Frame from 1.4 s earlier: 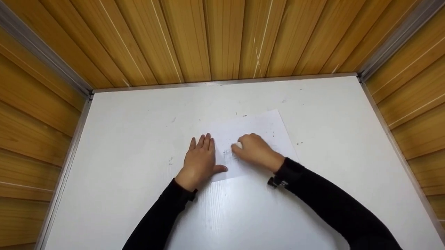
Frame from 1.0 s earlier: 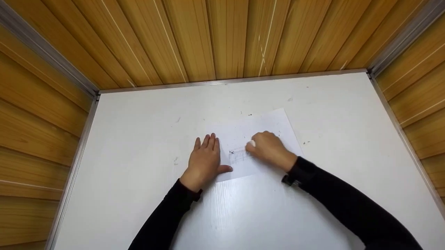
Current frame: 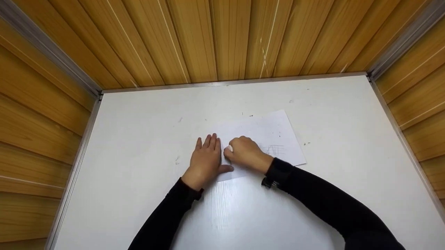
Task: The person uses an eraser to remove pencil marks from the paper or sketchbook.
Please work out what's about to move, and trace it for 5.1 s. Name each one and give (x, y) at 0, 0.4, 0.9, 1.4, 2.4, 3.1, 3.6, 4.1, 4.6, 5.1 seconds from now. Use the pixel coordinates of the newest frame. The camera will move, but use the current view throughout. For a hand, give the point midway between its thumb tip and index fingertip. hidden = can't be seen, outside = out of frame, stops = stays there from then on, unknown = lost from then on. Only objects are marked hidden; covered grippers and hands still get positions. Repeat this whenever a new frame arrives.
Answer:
small white eraser: (230, 148) (278, 140) (248, 145) (261, 141) (232, 150) (287, 142) (229, 153) (289, 143) (253, 148) (252, 145)
right hand: (235, 154) (280, 148) (250, 152) (264, 149) (238, 157) (288, 150) (233, 159) (291, 150) (255, 156) (258, 152)

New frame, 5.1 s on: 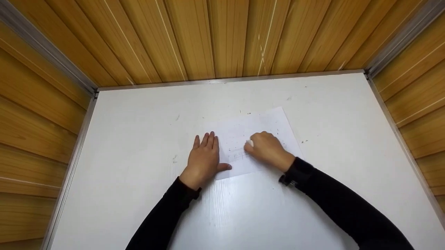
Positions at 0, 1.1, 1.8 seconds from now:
small white eraser: (250, 143) (229, 150) hidden
right hand: (256, 150) (234, 156) unknown

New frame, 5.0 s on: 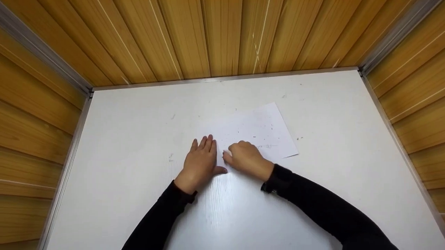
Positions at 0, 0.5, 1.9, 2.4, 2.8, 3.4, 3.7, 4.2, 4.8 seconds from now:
small white eraser: (228, 153) (281, 141) (256, 147) (249, 151) (282, 144) (226, 155) (264, 147) (255, 148) (252, 142)
right hand: (234, 158) (285, 149) (259, 154) (254, 157) (286, 151) (232, 162) (268, 154) (262, 155) (257, 149)

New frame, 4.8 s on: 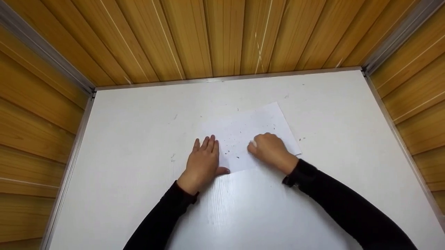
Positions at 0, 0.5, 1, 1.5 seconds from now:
small white eraser: (254, 143) (279, 138) (220, 138) hidden
right hand: (259, 150) (280, 145) (228, 145) unknown

